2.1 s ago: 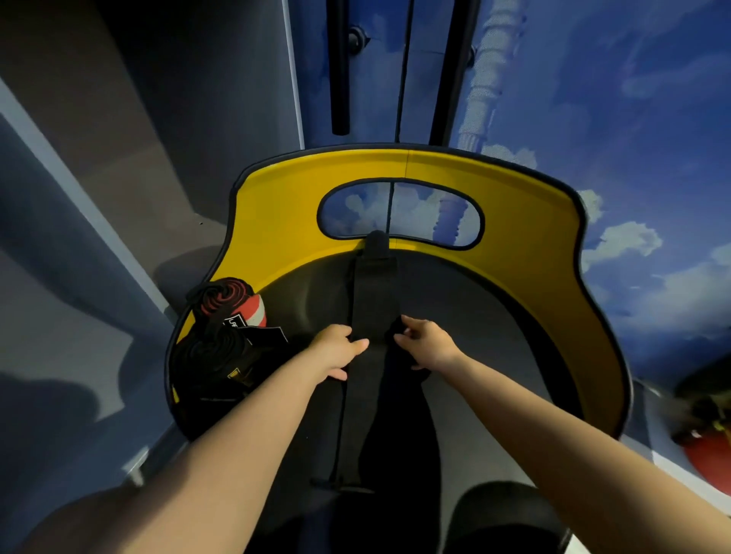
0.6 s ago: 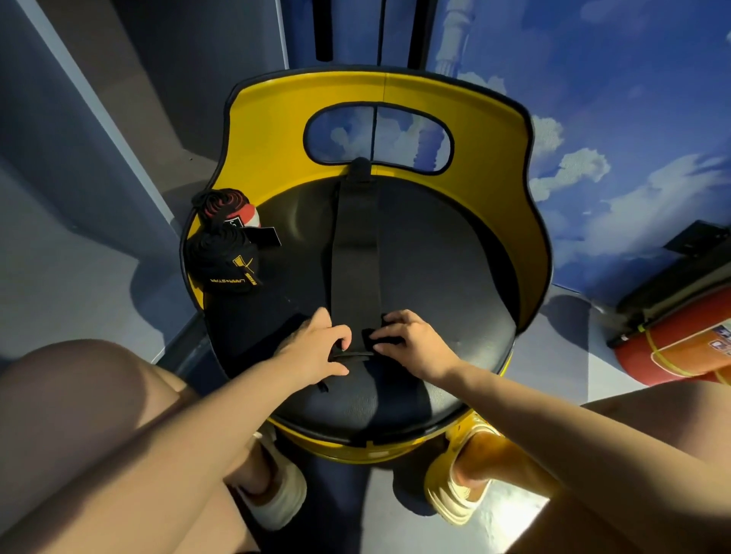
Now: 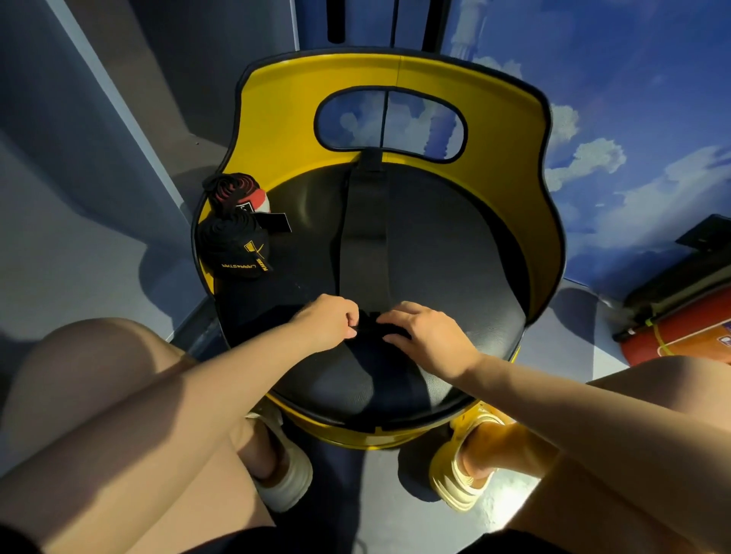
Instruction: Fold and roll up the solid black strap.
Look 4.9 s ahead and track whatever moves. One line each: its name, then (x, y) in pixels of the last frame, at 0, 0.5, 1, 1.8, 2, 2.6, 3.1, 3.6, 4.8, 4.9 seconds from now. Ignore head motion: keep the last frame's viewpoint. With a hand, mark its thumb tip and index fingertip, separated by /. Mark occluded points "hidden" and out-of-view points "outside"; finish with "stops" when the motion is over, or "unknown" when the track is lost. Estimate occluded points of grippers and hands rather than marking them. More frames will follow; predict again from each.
left hand: (352, 327)/(352, 328) (353, 321)/(358, 326) (370, 330)/(367, 319) (365, 316)/(364, 307) (365, 319)/(362, 308) (365, 315)/(362, 302) (368, 314)/(363, 300) (363, 298)/(360, 297) (366, 308)/(367, 297) (365, 308)/(369, 298)
right hand: (384, 331)/(375, 312) (380, 327)/(380, 328) (372, 333)/(377, 330) (377, 318)/(383, 310) (377, 320)/(383, 315) (374, 328)/(380, 316) (379, 313)/(379, 306) (384, 316)/(377, 293) (374, 309)/(373, 288) (370, 306)/(369, 283)

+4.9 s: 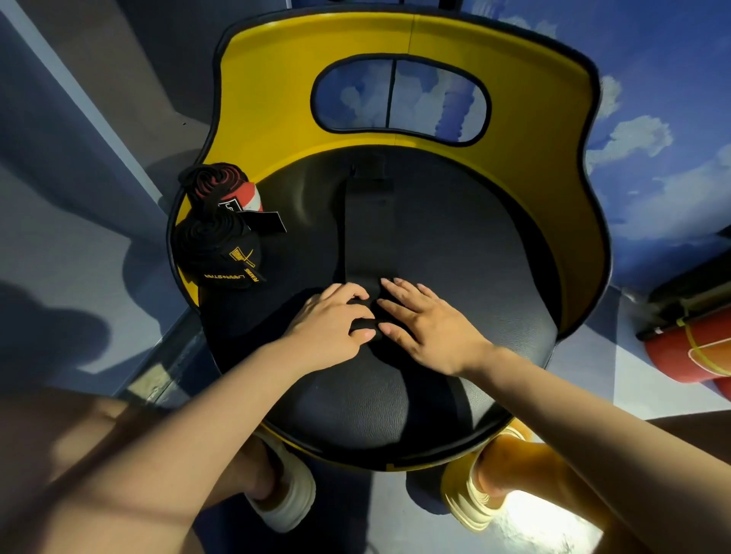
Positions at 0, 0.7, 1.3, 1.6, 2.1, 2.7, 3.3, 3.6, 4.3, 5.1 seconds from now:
solid black strap: (370, 263) (369, 266) (371, 267) (371, 267) (372, 268) (372, 273) (372, 276) (372, 278) (378, 290) (374, 274)
left hand: (374, 325)/(377, 310) (372, 312)/(376, 302) (371, 317)/(370, 289) (371, 320)/(368, 291) (367, 307)/(365, 281) (366, 309)/(362, 292) (370, 311)/(372, 280) (366, 309)/(369, 285) (380, 323)/(376, 290) (370, 295)/(369, 269)
right hand: (379, 325)/(377, 293) (382, 325)/(381, 303) (397, 339)/(385, 301) (395, 321)/(383, 287) (400, 316)/(390, 287) (402, 306)/(392, 286) (395, 311)/(384, 277) (390, 305)/(382, 275) (387, 321)/(383, 291) (385, 284)/(387, 266)

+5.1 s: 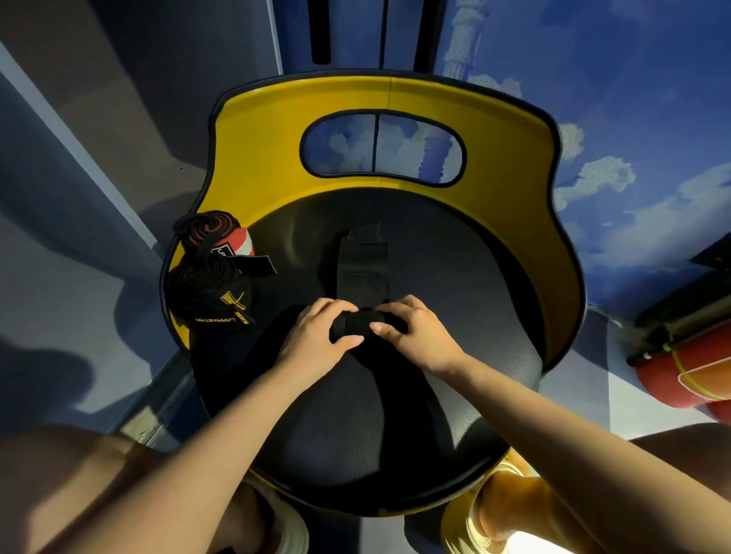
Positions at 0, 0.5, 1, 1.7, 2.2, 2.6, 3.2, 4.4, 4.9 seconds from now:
solid black strap: (361, 313) (360, 311) (367, 331) (365, 337) (365, 337) (361, 329) (363, 319) (368, 348) (367, 340)
left hand: (358, 334)/(356, 307) (360, 319)/(355, 299) (374, 358)/(369, 324) (372, 362)/(368, 338) (372, 353)/(368, 338) (371, 337)/(363, 319) (370, 333)/(363, 303) (372, 376)/(370, 328) (374, 370)/(369, 326)
right hand: (372, 322)/(374, 304) (378, 340)/(371, 301) (378, 359)/(372, 333) (376, 309)/(376, 284) (393, 297)/(382, 292) (371, 341)/(373, 317) (374, 328)/(371, 309) (373, 280)/(385, 308) (365, 292)/(366, 285)

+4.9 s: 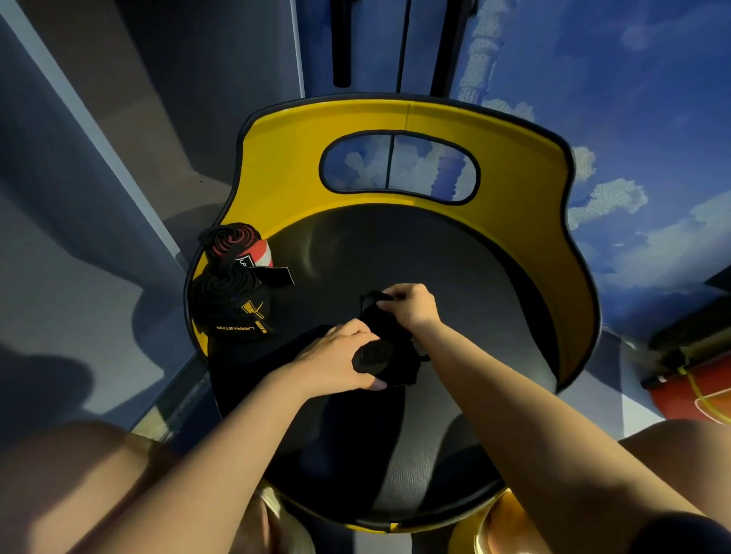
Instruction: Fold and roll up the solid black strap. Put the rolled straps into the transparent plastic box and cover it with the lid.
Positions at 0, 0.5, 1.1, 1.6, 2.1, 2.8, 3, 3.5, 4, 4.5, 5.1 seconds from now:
solid black strap: (382, 353) (379, 350) (383, 349) (377, 321) (374, 315) (327, 280) (297, 271) (292, 273) stops
left hand: (389, 383)/(383, 339) (386, 371)/(378, 335) (383, 368)/(381, 324) (374, 316)/(373, 298) (377, 327)/(361, 288) (312, 290)/(308, 249) (284, 279)/(275, 240) (278, 281)/(266, 243) (255, 225)/(239, 174) outside unknown
right hand: (380, 305)/(380, 299) (385, 334)/(385, 318) (393, 358)/(384, 329) (384, 324)/(386, 301) (382, 290)/(402, 305) (315, 302)/(332, 261) (287, 295)/(298, 253) (283, 297)/(292, 241) (286, 245)/(293, 169) (43, 7)/outside unknown

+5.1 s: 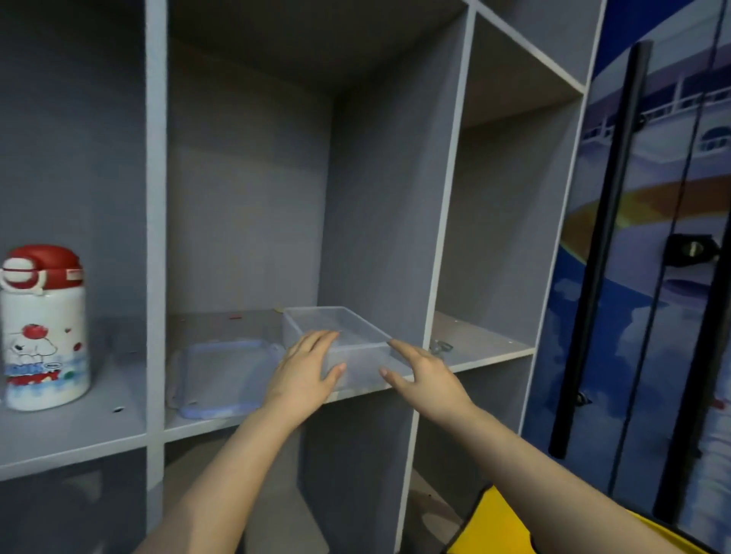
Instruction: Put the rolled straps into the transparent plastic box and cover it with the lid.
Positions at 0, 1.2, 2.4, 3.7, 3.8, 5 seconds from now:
transparent plastic box: (337, 346) (354, 350) outside outside outside outside
left hand: (343, 359)/(335, 327) (313, 346)/(320, 317) (582, 538)/(582, 513) outside outside outside
right hand: (382, 365)/(388, 333) (392, 337)/(402, 323) outside outside outside outside

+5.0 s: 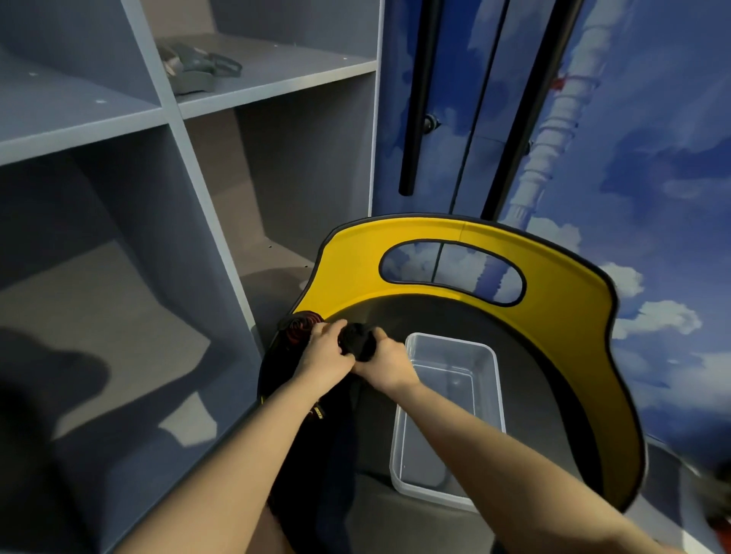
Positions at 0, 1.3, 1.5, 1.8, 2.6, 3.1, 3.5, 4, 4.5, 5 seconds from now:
solid black strap: (356, 342) (447, 366) (453, 363) stops
rolled black strap with yellow logo: (306, 400) (306, 400) (306, 400) (306, 400) (308, 381) (334, 380) (406, 376) (463, 416) (457, 407) (450, 428)
left hand: (348, 352)/(344, 315) (421, 368)/(423, 335) (385, 351)/(396, 330) (298, 353)/(295, 334) (300, 415)/(291, 352) (323, 407)/(328, 335) (394, 399)/(397, 327) (447, 438)/(448, 366) (440, 429)/(445, 371) (379, 363)/(386, 338)
right hand: (348, 361)/(364, 339) (433, 365)/(463, 320) (394, 364)/(407, 318) (321, 400)/(338, 349) (316, 412)/(327, 381) (344, 407)/(349, 367) (408, 401)/(415, 369) (462, 443)/(470, 396) (456, 426)/(468, 392) (405, 395)/(423, 355)

